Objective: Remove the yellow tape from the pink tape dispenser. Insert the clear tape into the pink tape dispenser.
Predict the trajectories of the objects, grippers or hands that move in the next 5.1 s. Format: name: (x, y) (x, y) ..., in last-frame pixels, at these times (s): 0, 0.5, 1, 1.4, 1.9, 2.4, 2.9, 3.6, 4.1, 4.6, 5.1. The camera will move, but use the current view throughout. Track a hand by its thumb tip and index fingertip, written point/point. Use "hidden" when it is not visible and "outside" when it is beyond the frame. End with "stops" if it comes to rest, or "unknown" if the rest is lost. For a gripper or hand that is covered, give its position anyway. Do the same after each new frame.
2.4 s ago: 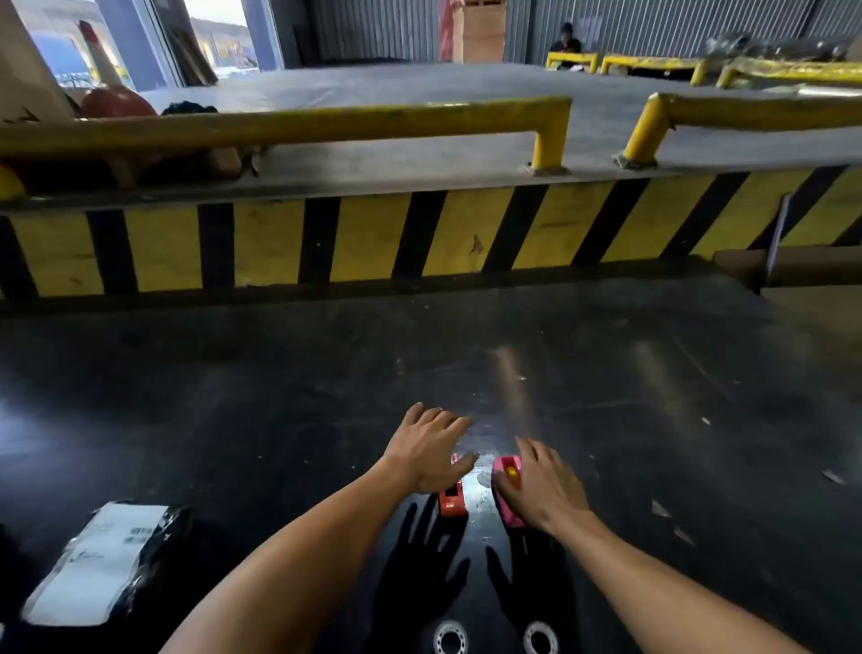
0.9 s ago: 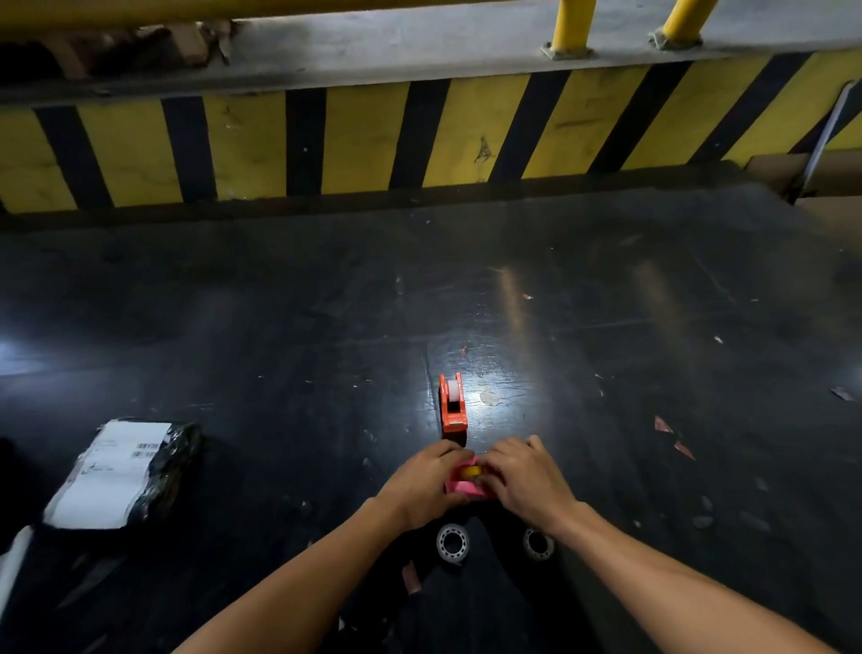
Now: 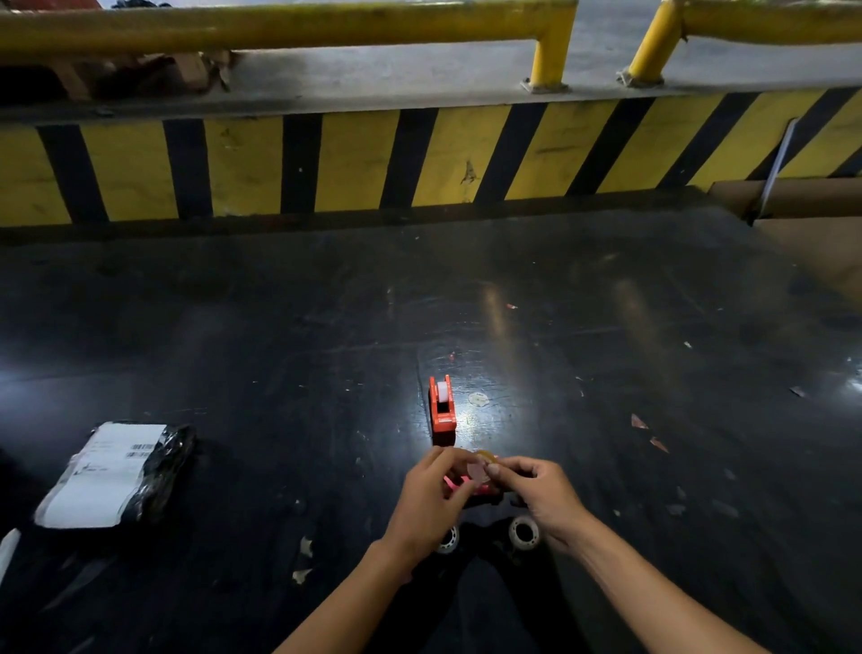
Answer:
pink tape dispenser: (471, 485) (471, 485) (471, 485) (471, 485) (471, 485) (471, 485) (471, 485) (471, 485) (466, 460) (458, 460) (463, 466)
yellow tape roll: (485, 460) (551, 494) (556, 504) stops
clear tape roll: (524, 533) (524, 533) (524, 533) (489, 492) (478, 477) (478, 483) (476, 477) (473, 477) (471, 458) (459, 464) (464, 467)
clear plastic spindle: (475, 471) (470, 481) (457, 481) (456, 473) (468, 474) (471, 478) (473, 477) (473, 477) (471, 460) hidden hidden
left hand: (479, 482)/(481, 462) (472, 485)/(472, 475) (460, 487)/(460, 473) (457, 483)/(455, 469) (469, 482)/(474, 462) (473, 479)/(473, 470) (473, 479)/(466, 457) (475, 475)/(469, 463) (470, 471)/(461, 432) (451, 464)/(455, 450) (453, 465)/(456, 454)
right hand: (486, 467)/(482, 469) (543, 508)/(559, 505) (490, 522)/(509, 495) (486, 497)/(487, 484) (482, 473)/(472, 458) (480, 471)/(468, 462) (476, 476)/(470, 468) (476, 479)/(476, 462) (481, 457)/(476, 445) (473, 467)/(469, 463) (485, 456)/(485, 454)

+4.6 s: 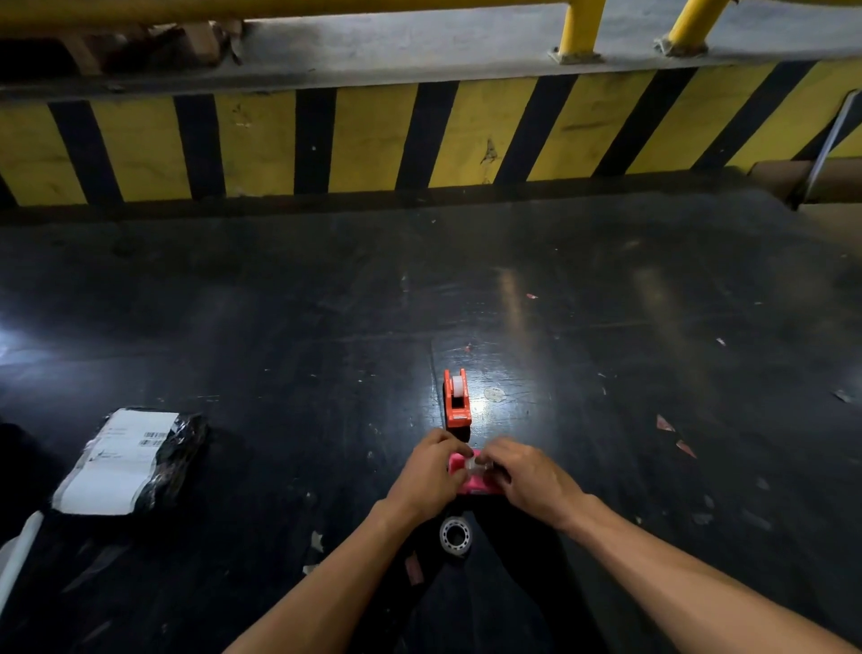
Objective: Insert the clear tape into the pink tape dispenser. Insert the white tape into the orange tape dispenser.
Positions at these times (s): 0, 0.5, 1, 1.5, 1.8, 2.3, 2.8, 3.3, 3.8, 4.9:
pink tape dispenser: (475, 476) (481, 479) (480, 477) (484, 477) (484, 477) (474, 474) (515, 412) (511, 386) (518, 394) (518, 394)
orange tape dispenser body: (457, 399) (457, 399) (457, 399) (457, 399) (457, 399) (457, 399) (457, 399) (457, 399) (461, 398) (516, 474)
orange dispenser side cover: (448, 399) (448, 399) (448, 399) (448, 399) (448, 399) (448, 399) (448, 399) (448, 399) (451, 395) (402, 443)
clear tape roll: (474, 465) (479, 467) (479, 466) (479, 467) (478, 467) (476, 467) (527, 409) (518, 382) stops
thin whitish tape roll: (458, 386) (458, 386) (458, 386) (458, 386) (458, 386) (458, 386) (458, 386) (458, 386) (461, 386) (511, 453)
left hand: (465, 463)/(470, 448) (467, 465)/(471, 454) (469, 460)/(473, 450) (467, 460)/(469, 452) (468, 466)/(470, 454) (416, 470)/(403, 436) (416, 470)/(404, 435) (417, 470)/(405, 435) (445, 407)/(455, 391) (408, 451)/(394, 454)
right hand: (488, 469)/(484, 464) (501, 457)/(501, 454) (495, 462)/(498, 471) (521, 466)/(532, 482) (526, 476)/(525, 471) (478, 494)/(472, 438) (503, 424)/(536, 414) (496, 387)/(535, 379) (470, 394)/(456, 390) (511, 470)/(519, 458)

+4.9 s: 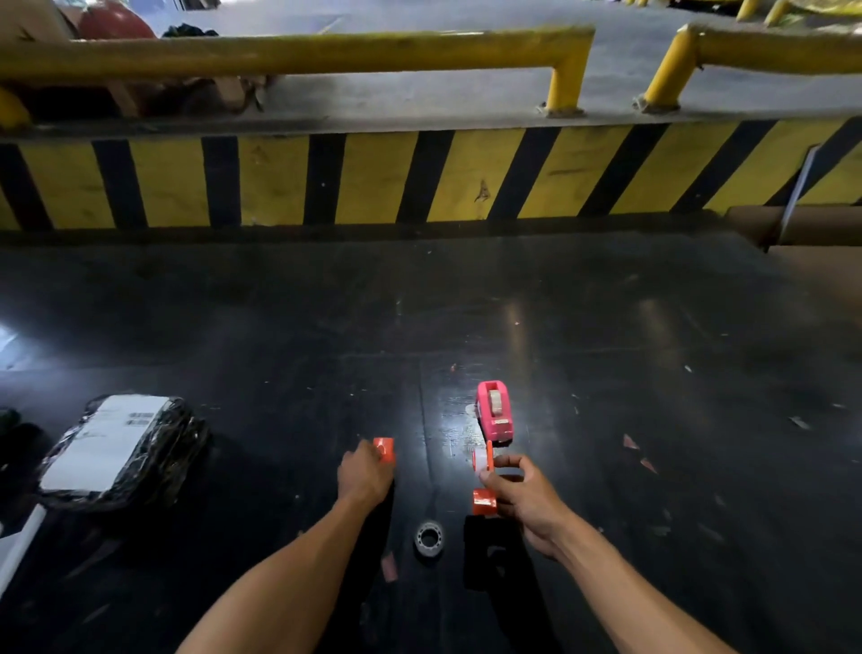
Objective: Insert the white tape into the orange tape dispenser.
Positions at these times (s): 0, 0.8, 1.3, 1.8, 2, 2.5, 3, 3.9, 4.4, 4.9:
orange tape dispenser body: (485, 480) (490, 518) (494, 521) (480, 506) (458, 510) (444, 524) (460, 513) (457, 500) stops
orange dispenser side cover: (384, 450) (376, 462) (376, 462) (376, 462) (376, 462) (376, 462) (376, 462) (434, 494) (438, 502) (448, 501)
white tape roll: (428, 538) (428, 538) (428, 538) (432, 531) (435, 513) (437, 506) (460, 493) (459, 481) stops
thin whitish tape roll: (480, 460) (413, 465) (420, 477) stops
left hand: (390, 460)/(378, 463) (418, 478)/(414, 461) (434, 509)/(441, 491) (432, 534)/(439, 518) (446, 527)/(434, 481) (440, 527)/(433, 491) (413, 472)/(421, 443) (442, 481)/(437, 457) (448, 486)/(441, 463) (456, 489)/(451, 465)
right hand: (478, 474)/(487, 465) (482, 522)/(493, 503) (486, 521)/(499, 507) (471, 504)/(480, 489) (449, 514)/(452, 473) (442, 513)/(434, 484) (463, 504)/(456, 477) (461, 492)/(458, 461) (462, 501)/(458, 468) (467, 498)/(461, 466)

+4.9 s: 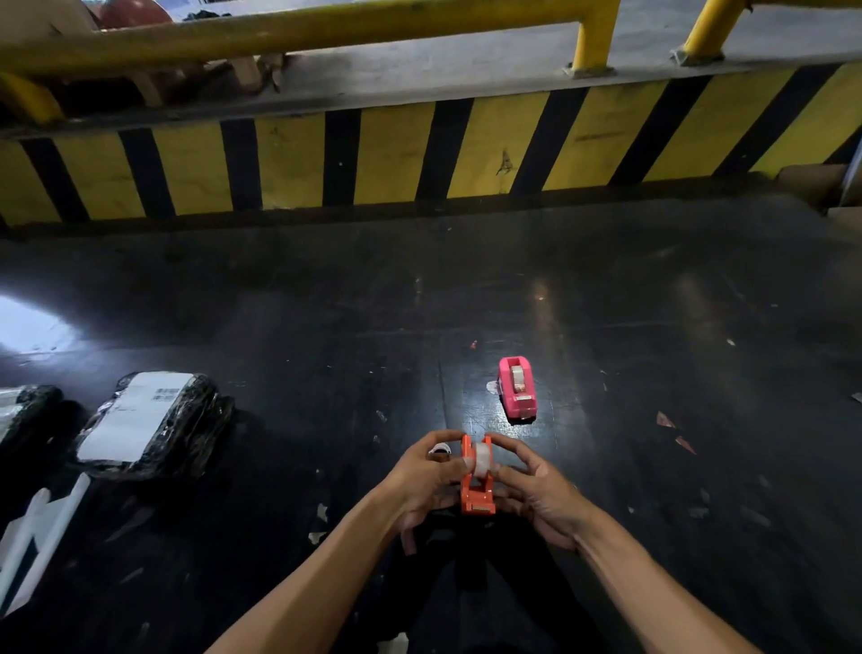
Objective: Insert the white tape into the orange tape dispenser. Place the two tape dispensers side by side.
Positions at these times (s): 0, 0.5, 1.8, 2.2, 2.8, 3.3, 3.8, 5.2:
orange tape dispenser body: (478, 477) (463, 468) (450, 499) (457, 495) (457, 496) (454, 498) (443, 466) (468, 391)
orange dispenser side cover: (466, 475) (455, 475) (448, 508) (456, 505) (457, 506) (454, 509) (437, 472) (457, 392)
white tape roll: (481, 460) (456, 454) (446, 493) (447, 493) (446, 494) (444, 495) (450, 458) (466, 383)
left hand: (475, 464)/(470, 440) (454, 462)/(438, 452) (448, 506)/(446, 480) (443, 504)/(442, 476) (442, 507)/(443, 479) (395, 513)/(389, 466) (388, 486)/(374, 451) (449, 469)/(449, 438)
right hand: (487, 473)/(481, 441) (461, 497)/(455, 457) (467, 477)/(460, 463) (509, 482)/(492, 476) (498, 524)/(475, 504) (496, 479)/(492, 451) (443, 480)/(441, 439) (544, 512)/(553, 481)

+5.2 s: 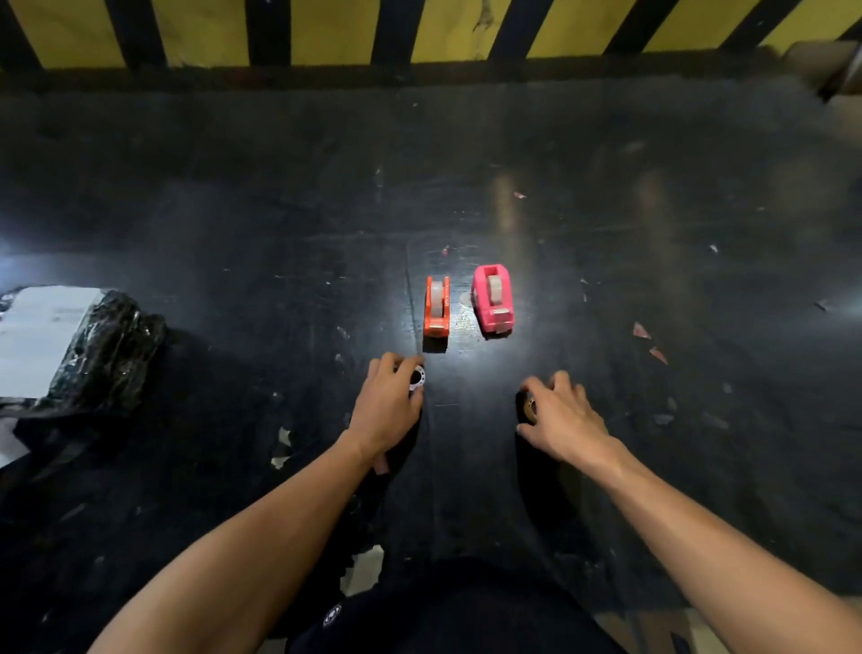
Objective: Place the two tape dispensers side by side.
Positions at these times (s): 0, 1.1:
yellow tape roll: (531, 406) (378, 314)
thin whitish tape roll: (415, 378) (352, 324)
left hand: (421, 389)/(420, 357) (354, 328)/(345, 290)
right hand: (519, 427)/(528, 396) (388, 321)/(380, 303)

